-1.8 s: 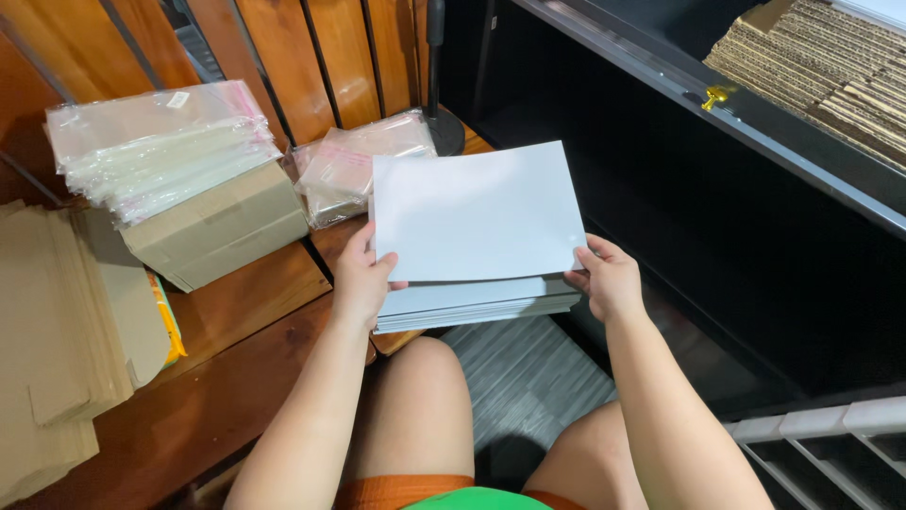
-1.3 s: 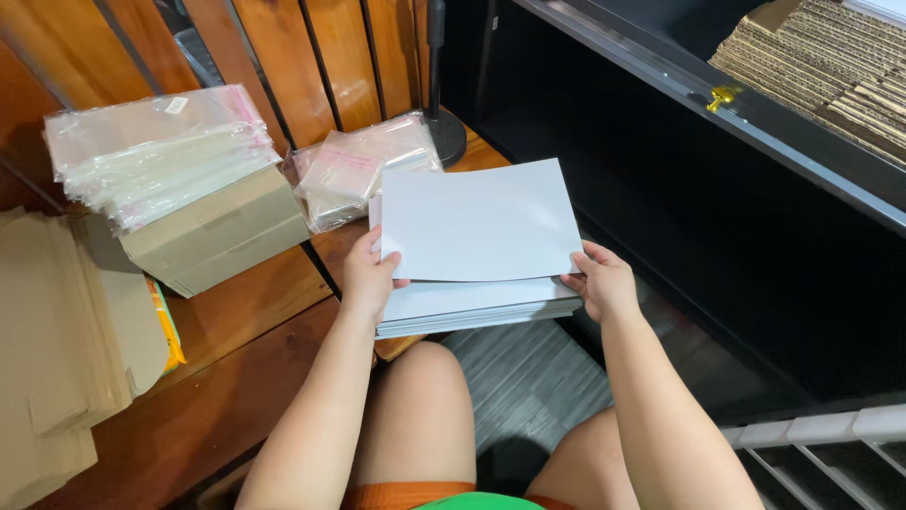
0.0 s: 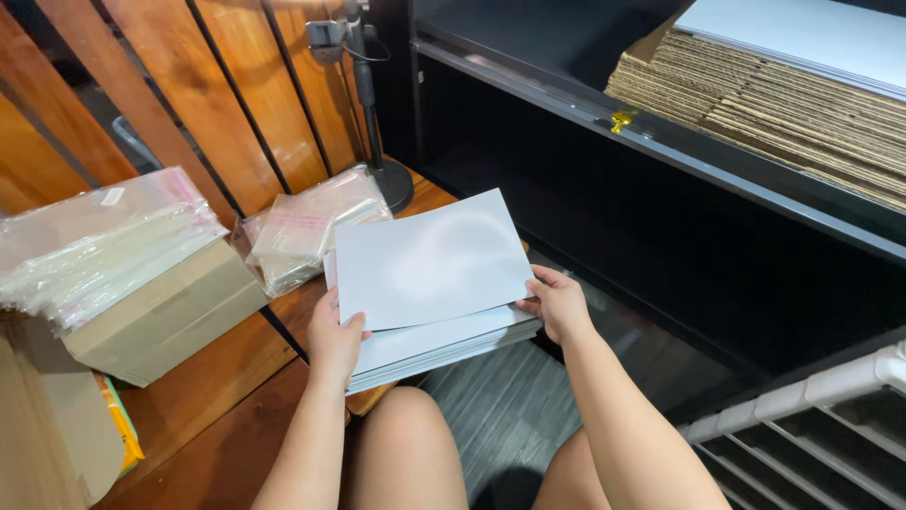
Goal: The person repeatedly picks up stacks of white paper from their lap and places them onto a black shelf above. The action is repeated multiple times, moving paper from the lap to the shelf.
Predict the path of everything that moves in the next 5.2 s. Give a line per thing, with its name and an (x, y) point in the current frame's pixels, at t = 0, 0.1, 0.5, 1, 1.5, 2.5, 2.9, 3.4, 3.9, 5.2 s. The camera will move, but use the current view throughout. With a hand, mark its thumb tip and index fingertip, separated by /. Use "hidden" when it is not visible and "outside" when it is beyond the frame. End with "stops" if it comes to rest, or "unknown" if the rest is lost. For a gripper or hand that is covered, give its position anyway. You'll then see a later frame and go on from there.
glossy white paper sheet: (432, 264) (432, 263) (452, 234) (666, 68) outside (903, 20) (903, 26) (878, 42) (873, 37) hidden
left hand: (362, 313)/(332, 290) (361, 313)/(332, 290) (366, 308)/(331, 266) (517, 155)/(522, 80) (686, 1)/outside (697, 29)/(695, 12) (691, 32)/(691, 20) (686, 32)/(689, 25) (665, 45)/(684, 21) (339, 347)/(324, 328)
right hand: (530, 280)/(529, 268) (530, 280)/(529, 267) (587, 258)/(575, 237) (879, 159)/(870, 124) outside outside outside outside outside (499, 306)/(500, 293)

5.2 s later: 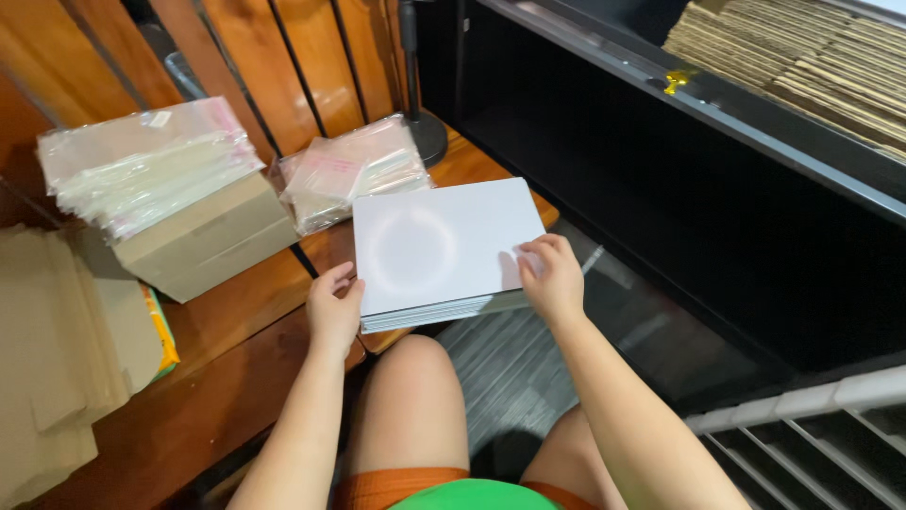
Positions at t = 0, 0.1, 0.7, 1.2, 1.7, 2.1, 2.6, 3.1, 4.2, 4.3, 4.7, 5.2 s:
left hand: (362, 284)/(349, 265) (365, 287)/(351, 267) (364, 284)/(354, 267) (365, 284)/(353, 268) (366, 284)/(355, 270) (364, 285)/(353, 268) (365, 282)/(355, 268) (367, 281)/(355, 269) (371, 280)/(355, 273) (371, 279)/(355, 271) (362, 272)/(351, 266) (372, 272)/(355, 248)
right hand: (520, 262)/(522, 249) (493, 278)/(500, 259) (478, 297)/(495, 259) (477, 300)/(496, 260) (476, 298)/(494, 259) (473, 300)/(492, 257) (472, 298)/(493, 257) (473, 295)/(495, 258) (471, 294)/(495, 259) (471, 294)/(494, 260) (477, 286)/(495, 258) (472, 310)/(475, 306)

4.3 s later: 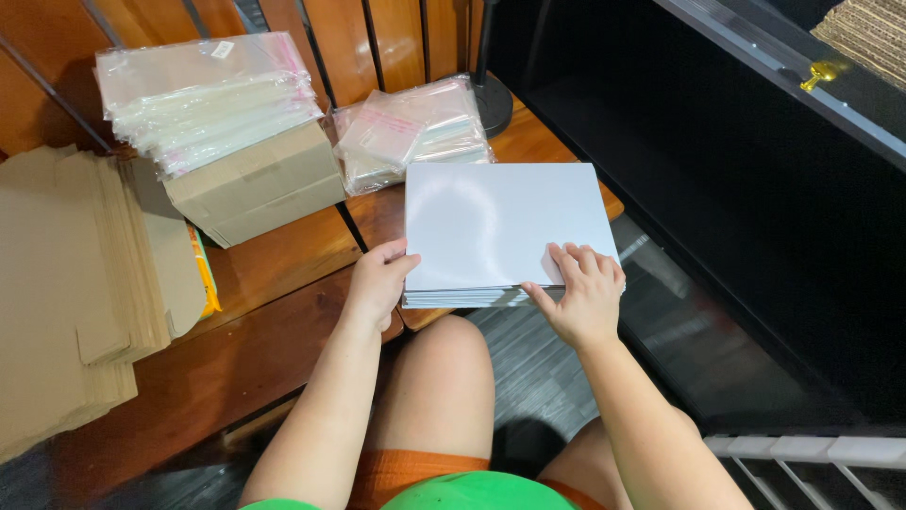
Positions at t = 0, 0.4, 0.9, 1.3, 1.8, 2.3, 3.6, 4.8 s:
glossy white paper sheet: (507, 225) (507, 218) (508, 221) (509, 220) (507, 221) (505, 225) (508, 224) outside
left hand: (421, 255)/(403, 242) (414, 247)/(401, 238) (426, 250)/(409, 219) (427, 244)/(411, 211) (425, 256)/(406, 224) (428, 256)/(406, 231) (429, 258)/(407, 227) (710, 56)/outside
right hand: (524, 286)/(552, 252) (531, 278)/(553, 249) (523, 303)/(527, 299) (515, 280)/(515, 282) (626, 260)/(618, 261) (609, 263)/(615, 260) (611, 263)/(614, 256) outside

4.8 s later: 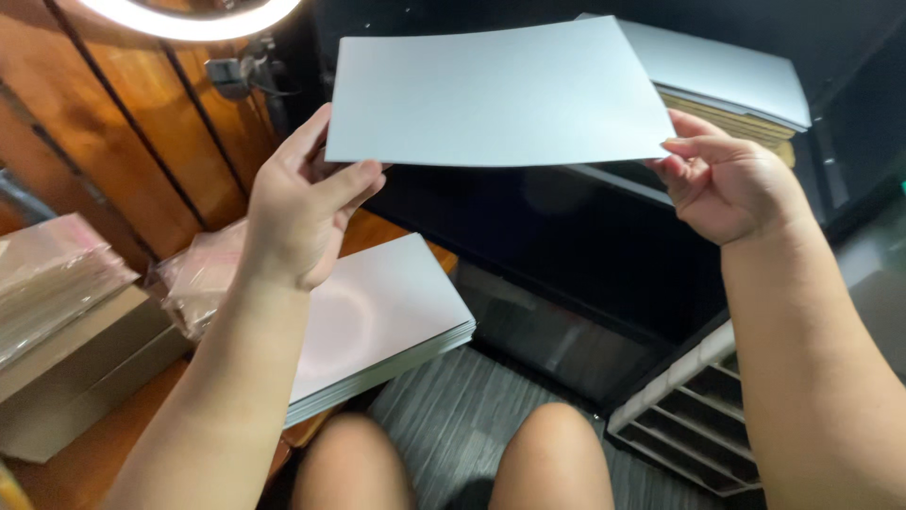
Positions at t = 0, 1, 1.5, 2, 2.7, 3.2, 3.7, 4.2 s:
glossy white paper sheet: (488, 98) (713, 11) (699, 34) (693, 55) stops
left hand: (371, 166)/(328, 113) (553, 41)/(542, 22) (553, 53)/(540, 44) (553, 58)/(538, 47) (553, 57)/(536, 55) (553, 58)/(537, 55) (553, 56)/(537, 53) (541, 54)/(540, 60)
right hand: (670, 150)/(646, 110) (846, 64)/(854, 37) (828, 77)/(837, 55) (810, 87)/(826, 68) (778, 109)/(806, 104) (777, 112)/(792, 114) (774, 116)/(790, 118) (783, 118)/(789, 118)

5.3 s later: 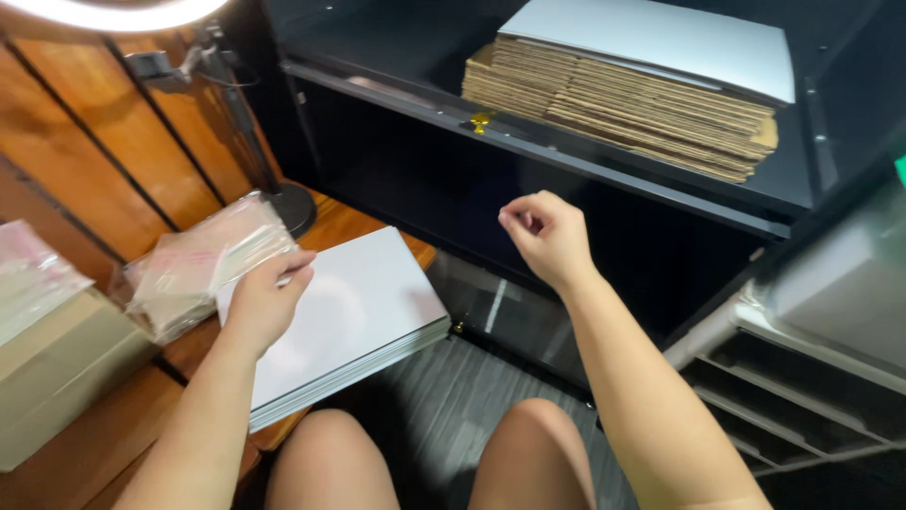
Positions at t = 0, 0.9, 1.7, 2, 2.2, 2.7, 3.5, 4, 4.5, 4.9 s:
glossy white paper sheet: (337, 315) (337, 315) (337, 315) (136, 345) (131, 346) (202, 337) (213, 332) (256, 321) stops
left hand: (308, 271)/(310, 257) (242, 378)/(222, 360) (233, 373)/(224, 365) (226, 369)/(221, 364) (227, 361)/(224, 361) (240, 366)/(210, 345) (245, 371)/(215, 349) (248, 370)/(216, 349) (249, 374)/(221, 356) (241, 369)/(219, 344)
right hand: (506, 217)/(504, 211) (368, 351)/(370, 322) (369, 350)/(374, 321) (369, 350)/(375, 322) (368, 352)/(373, 322) (344, 349)/(346, 348) (363, 336)/(360, 343) (434, 294)/(436, 300) (430, 298)/(432, 298) (427, 300)/(426, 292)

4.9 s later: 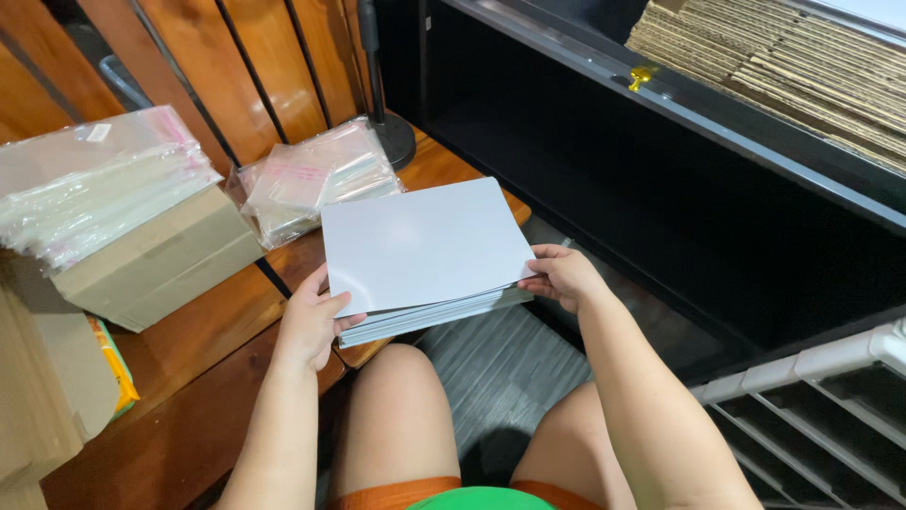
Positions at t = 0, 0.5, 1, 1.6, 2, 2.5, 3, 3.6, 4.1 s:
glossy white paper sheet: (423, 246) (429, 213) (597, 69) outside outside outside outside outside outside
left hand: (350, 291)/(328, 264) (328, 264)/(313, 224) (475, 135)/(471, 60) outside outside outside outside outside outside
right hand: (526, 262)/(524, 254) (550, 240)/(551, 221) (790, 149)/(790, 116) outside outside outside outside outside outside

